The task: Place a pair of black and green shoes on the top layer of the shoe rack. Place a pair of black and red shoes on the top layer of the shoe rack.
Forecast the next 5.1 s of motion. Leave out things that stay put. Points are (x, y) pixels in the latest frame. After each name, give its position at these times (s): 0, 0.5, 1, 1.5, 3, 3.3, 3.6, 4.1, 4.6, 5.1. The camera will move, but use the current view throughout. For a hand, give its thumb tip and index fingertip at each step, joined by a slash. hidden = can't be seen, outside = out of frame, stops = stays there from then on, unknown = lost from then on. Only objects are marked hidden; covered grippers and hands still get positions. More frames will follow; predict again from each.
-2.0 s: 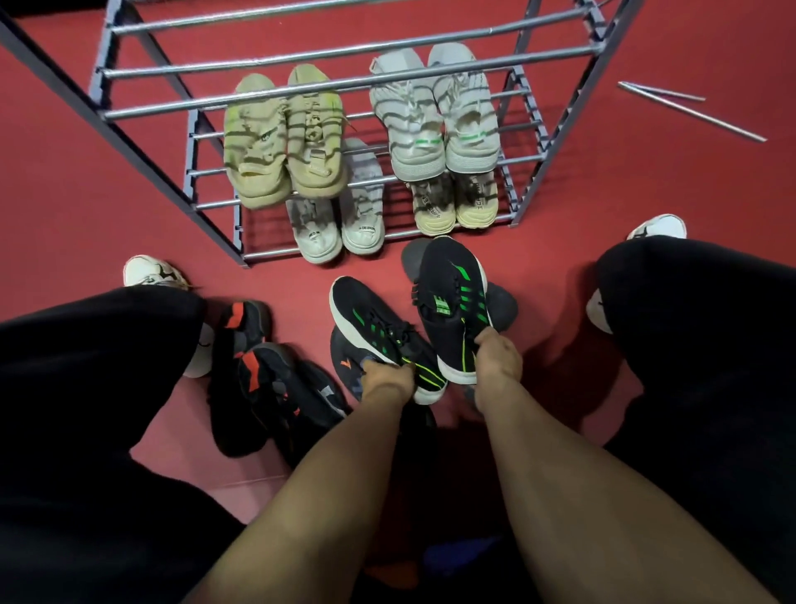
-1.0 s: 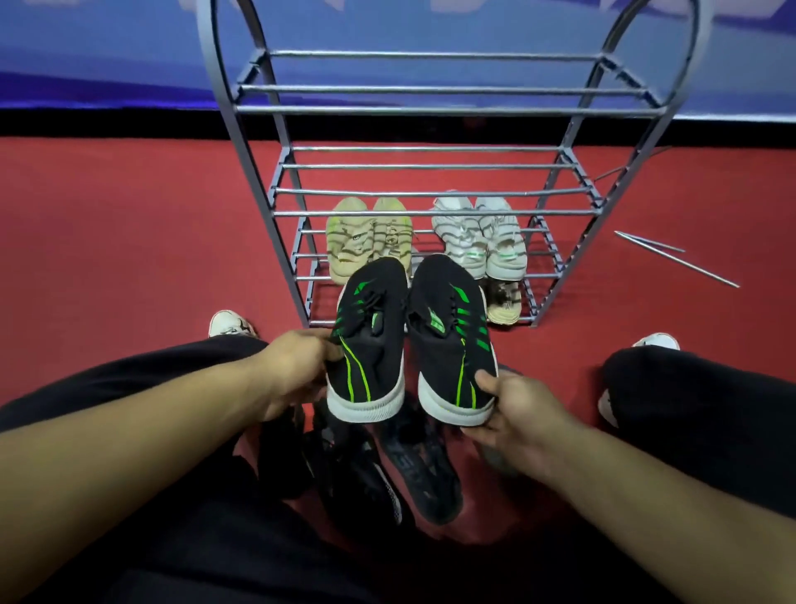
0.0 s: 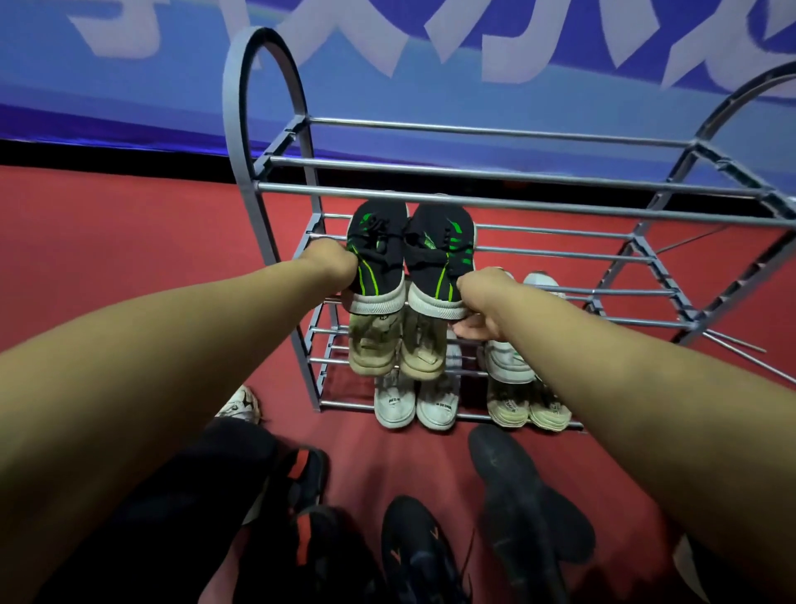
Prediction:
black and green sneaker: (377, 255) (377, 282) stops
black and green sneaker: (439, 258) (444, 299) stops
black and red shoe: (286, 511) (286, 511) (286, 511) (286, 511) hidden (305, 504) (325, 484) (466, 531) (413, 506) (309, 544)
black and red shoe: (330, 554) (330, 554) (330, 554) (325, 591) (439, 569) (451, 571) outside outside outside (420, 561)
left hand: (344, 262)/(353, 274) (358, 300)/(369, 286) (343, 553)/(343, 536) (346, 601)/outside unknown
right hand: (460, 291)/(454, 296) (468, 355)/(455, 355) outside outside (461, 580)/(463, 557) (467, 574)/(468, 555) outside (545, 513)/(524, 512) (488, 535)/(486, 517) (457, 499)/(447, 465)

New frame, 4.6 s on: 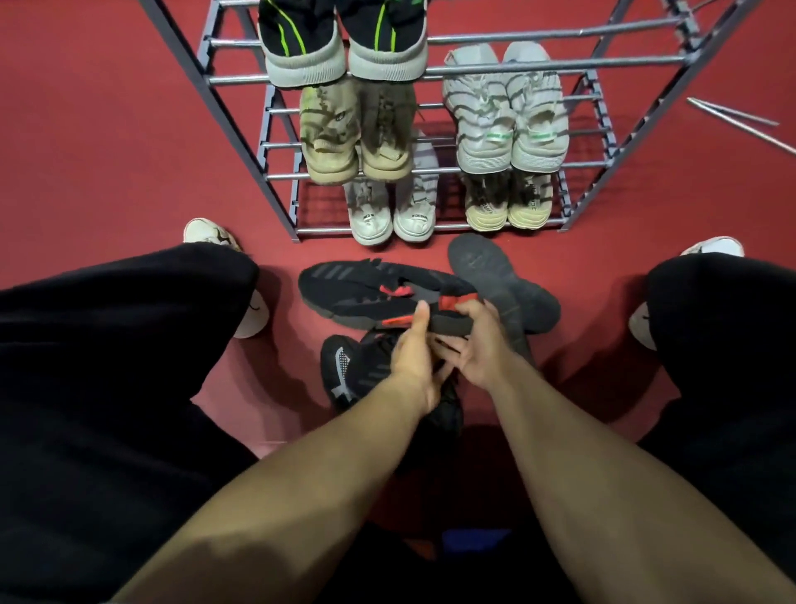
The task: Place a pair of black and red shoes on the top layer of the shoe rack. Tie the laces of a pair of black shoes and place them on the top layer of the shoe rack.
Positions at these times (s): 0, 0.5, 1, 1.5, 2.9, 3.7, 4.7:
black and red shoe: (388, 296) (303, 339) (345, 331) (361, 298) outside (533, 48) (533, 48)
black and red shoe: (376, 361) (387, 319) (400, 317) (464, 309) outside outside (620, 53)
black lace-up shoe with orange marks: (399, 381) (399, 381) (399, 381) (399, 381) (399, 381) (399, 381) (408, 362)
left hand: (427, 300)/(444, 320) (321, 359)/(331, 360) (337, 355)/(348, 360) (354, 298)/(364, 313) outside (492, 54)/(473, 40) (358, 384)/(346, 401)
right hand: (456, 309)/(456, 298) (433, 293)/(424, 269) (425, 298)/(426, 284) (501, 319)/(490, 325) outside (610, 41)/outside (426, 401)/(443, 400)

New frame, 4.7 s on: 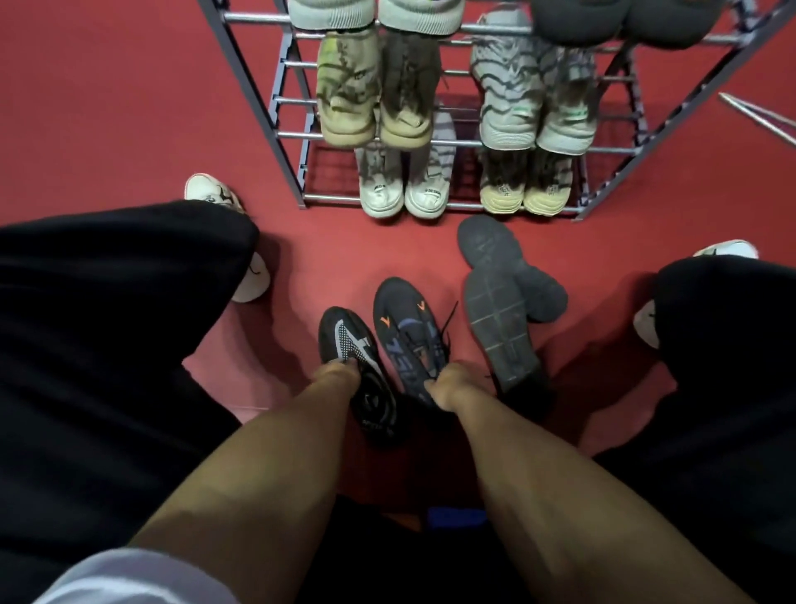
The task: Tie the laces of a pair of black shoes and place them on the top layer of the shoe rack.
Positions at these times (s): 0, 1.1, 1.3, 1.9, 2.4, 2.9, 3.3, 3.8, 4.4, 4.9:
black lace-up shoe with orange marks: (412, 339) (362, 268) (387, 281) (374, 315) (374, 312) (374, 315) stops
left hand: (356, 358)/(343, 374) (358, 291)/(383, 294) (380, 297)/(391, 305) (398, 322)/(400, 283) (385, 293)/(393, 297) (368, 292)/(373, 287) (377, 295)/(379, 298) (368, 303)/(368, 309) (368, 315)/(379, 309) (360, 308)/(362, 314)
right hand: (424, 380)/(441, 381) (443, 319)/(422, 336) (410, 252)/(383, 277) (414, 289)/(407, 287) (395, 302)/(386, 279) (396, 273)/(400, 284) (393, 277)/(390, 286) (380, 300)/(376, 300) (383, 310)/(376, 314) (383, 305)/(383, 309)

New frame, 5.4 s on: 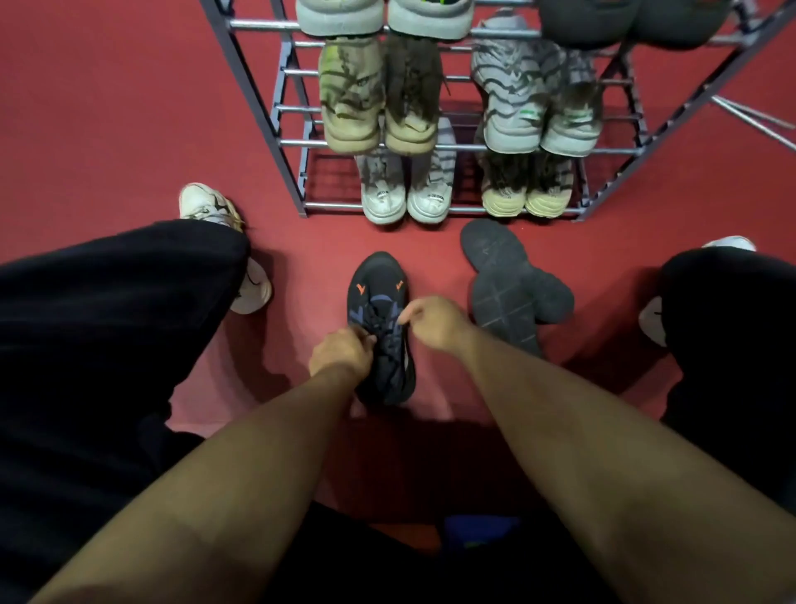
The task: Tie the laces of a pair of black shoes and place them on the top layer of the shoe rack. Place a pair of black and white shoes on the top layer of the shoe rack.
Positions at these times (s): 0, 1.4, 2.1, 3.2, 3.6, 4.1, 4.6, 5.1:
black lace-up shoe with orange marks: (381, 328) (390, 323) (415, 210) outside outside outside stops
black lace-up shoe with orange marks: (505, 314) (454, 347) (537, 207) outside outside outside outside outside
left hand: (375, 336)/(363, 342) (388, 368)/(384, 370) (392, 236)/(401, 241) outside outside unknown
right hand: (420, 323)/(401, 328) (477, 385)/(481, 382) (547, 235)/(551, 242) outside outside unknown

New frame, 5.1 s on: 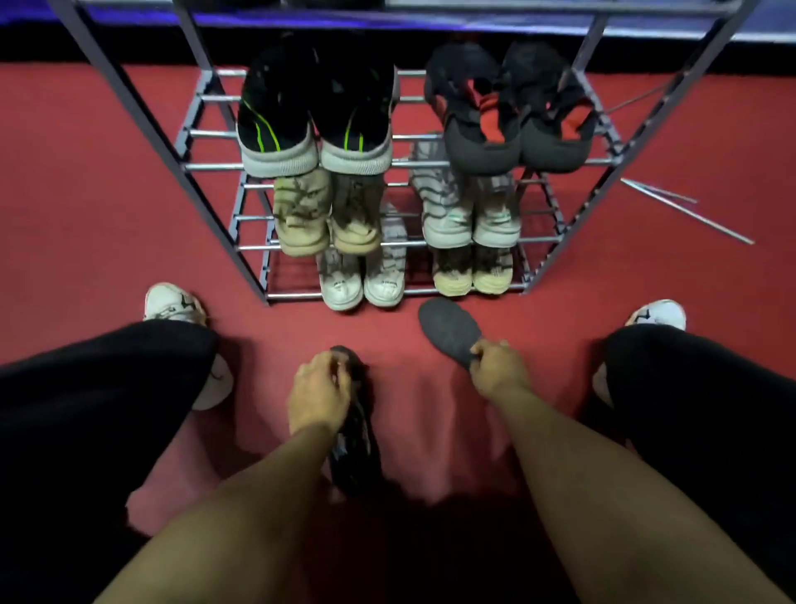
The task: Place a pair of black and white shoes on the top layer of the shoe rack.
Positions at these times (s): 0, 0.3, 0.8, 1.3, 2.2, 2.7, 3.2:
black and white sneaker: (353, 423) (353, 423) (349, 411) (350, 414) (353, 358) outside outside
black and white sneaker: (458, 336) (459, 330) (399, 372) (395, 384) hidden hidden outside
left hand: (341, 369)/(344, 365) (330, 435)/(308, 441) (339, 436)/(327, 439) (350, 459)/(336, 468) (329, 388)/(312, 392) (437, 25)/outside outside
right hand: (476, 361)/(473, 351) (480, 380)/(514, 350) (410, 437)/(415, 427) (435, 416)/(444, 417) (473, 368)/(466, 362) outside/(735, 7) outside

